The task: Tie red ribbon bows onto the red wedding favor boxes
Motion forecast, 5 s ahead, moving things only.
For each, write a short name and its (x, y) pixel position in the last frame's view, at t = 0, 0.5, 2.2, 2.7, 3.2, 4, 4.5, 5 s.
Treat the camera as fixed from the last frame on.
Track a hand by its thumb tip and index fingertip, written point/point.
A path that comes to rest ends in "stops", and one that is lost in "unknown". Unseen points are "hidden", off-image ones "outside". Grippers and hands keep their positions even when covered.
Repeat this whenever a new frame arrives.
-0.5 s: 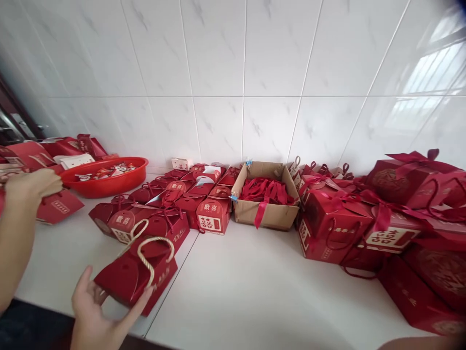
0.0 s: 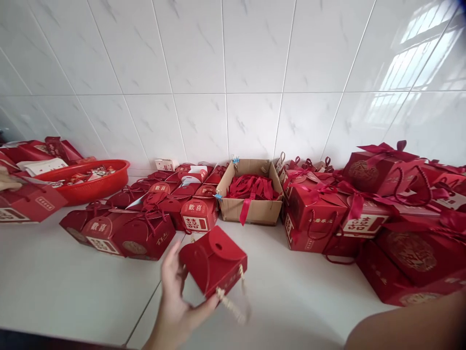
small red favor box with gold rope handles: (213, 261) (232, 250) (239, 245) stops
red satin ribbon: (245, 209) (245, 209) (325, 222) (266, 235) (264, 236) (276, 252) (274, 249) (260, 235)
left hand: (215, 278)/(176, 240) (219, 264)/(204, 234) (227, 236)/(229, 228) (239, 242)/(233, 235) (241, 240)/(235, 236) (247, 233)/(241, 237) (246, 233)/(241, 235) (246, 206)/(238, 213)

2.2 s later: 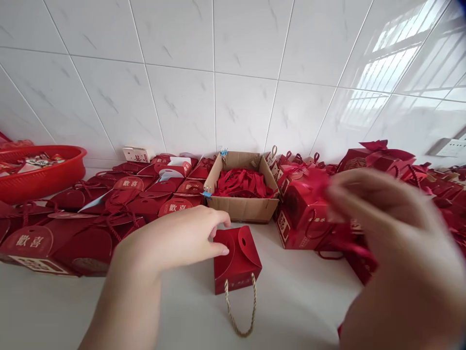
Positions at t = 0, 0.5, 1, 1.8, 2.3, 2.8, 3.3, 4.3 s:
red satin ribbon: (342, 228) (264, 241) (262, 241) (277, 259) (274, 256) (261, 243) (269, 227) (251, 253)
left hand: (221, 247)/(222, 236) (234, 252)/(227, 243) (237, 249)/(229, 244) (244, 240)/(237, 246) (244, 241)/(238, 244) (246, 209)/(236, 218) (242, 250)/(224, 242) (221, 234)/(203, 246)
right hand: (298, 205)/(296, 213) (269, 235)/(279, 242) (267, 237)/(274, 241) (260, 236)/(268, 243) (262, 236)/(266, 242) (253, 214)/(252, 224) (335, 170)/(326, 179) (240, 236)/(244, 242)

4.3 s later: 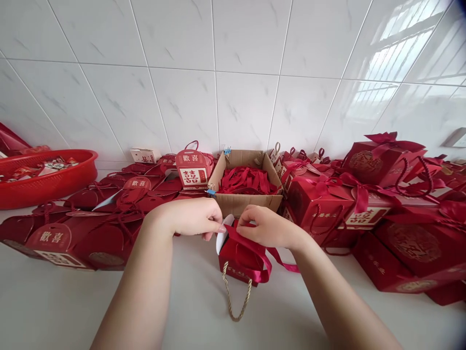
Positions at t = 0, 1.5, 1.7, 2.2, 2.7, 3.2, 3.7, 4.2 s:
red satin ribbon: (255, 248) (257, 235) (250, 234) (227, 223) (223, 226) (229, 229) (232, 232) (238, 231)
left hand: (225, 229)/(207, 241) (227, 203)/(216, 210) (218, 175)/(215, 183) (154, 149)/(153, 168) (125, 171)/(150, 161) (166, 150)/(156, 178) (148, 146)/(179, 158) (180, 156)/(183, 141)
right hand: (243, 230)/(247, 237) (251, 217)/(251, 224) (276, 229)/(271, 232) (271, 248)/(276, 236) (283, 236)/(280, 233) (291, 212)/(291, 210) (316, 183)/(311, 185) (317, 177)/(312, 178)

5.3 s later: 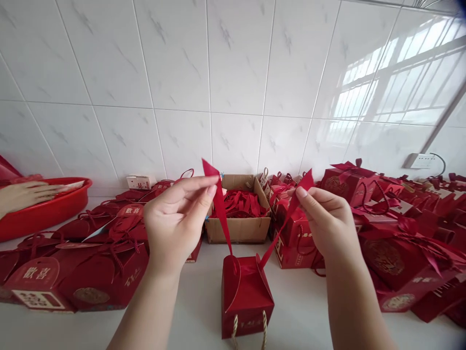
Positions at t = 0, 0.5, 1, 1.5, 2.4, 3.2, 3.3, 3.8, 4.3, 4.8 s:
red satin ribbon: (233, 256) (241, 259) (243, 255) (243, 256) (244, 251) (244, 247) (243, 248) (262, 205) stops
left hand: (216, 189)/(218, 181) (237, 192)/(236, 174) (231, 193)/(229, 170) (233, 193)/(234, 186) (230, 191)/(228, 181) (233, 188)/(231, 181) (236, 190)/(230, 180) (265, 208)/(251, 188) (264, 209)/(257, 202) (262, 209)/(258, 206)
right hand: (297, 192)/(294, 201) (298, 191)/(294, 206) (306, 188)/(297, 198) (305, 187)/(295, 195) (300, 184)/(290, 190) (300, 185)/(293, 195) (296, 186)/(290, 196) (267, 206)/(258, 206) (262, 213)/(259, 220) (267, 204)/(261, 211)

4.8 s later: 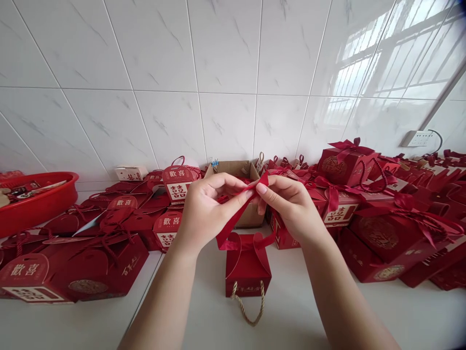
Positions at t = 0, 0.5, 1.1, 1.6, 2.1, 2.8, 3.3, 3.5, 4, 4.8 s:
small red favor box with gold rope handles: (247, 266) (247, 266) (247, 266) (247, 266) (247, 266) (247, 266) (247, 266) (247, 266) (253, 286) (253, 294)
red satin ribbon: (252, 191) (250, 201) (251, 190) (250, 223) (247, 253) (248, 255) (247, 259) (247, 260) (257, 261) (259, 267)
left hand: (254, 192)/(249, 190) (246, 196)/(250, 210) (242, 191)/(243, 210) (191, 227)/(195, 218) (154, 275)/(163, 270) (223, 253)/(220, 254) (239, 255)/(222, 265) (238, 255)/(219, 265) (243, 263)/(235, 254) (238, 256)/(229, 262)
right hand: (259, 187)/(253, 195) (261, 206)/(259, 213) (264, 190)/(258, 193) (307, 220)/(310, 230) (334, 262)/(334, 269) (275, 253)/(276, 253) (265, 257)/(279, 274) (269, 261)/(279, 276) (271, 267)/(261, 257) (256, 262)/(254, 269)

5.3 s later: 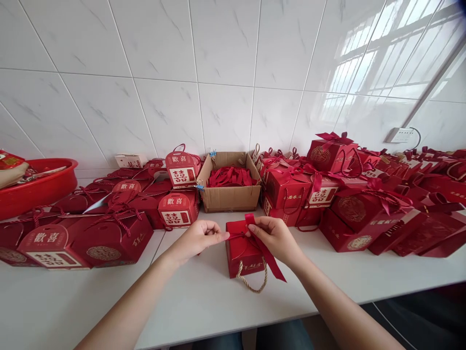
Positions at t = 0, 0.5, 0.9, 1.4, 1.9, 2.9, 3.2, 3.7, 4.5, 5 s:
red satin ribbon: (249, 232) (249, 234) (248, 228) (248, 225) (246, 226) (246, 231) (248, 227) (244, 229) (239, 230) (240, 235)
left hand: (231, 234)/(220, 242) (243, 230)/(246, 232) (255, 208)/(255, 197) (246, 221)/(243, 226) (246, 229)/(241, 230) (241, 225)/(244, 228) (244, 227)/(243, 228) (239, 227)/(241, 230) (237, 227)/(240, 221) (234, 221)/(239, 223)
right hand: (249, 225)/(247, 235) (249, 232)/(241, 236) (247, 232)/(255, 245) (247, 227)/(245, 236) (248, 227)/(246, 226) (244, 229)/(245, 241) (247, 226)/(242, 235) (259, 231)/(254, 226) (253, 227)/(237, 231) (251, 238)/(235, 241)

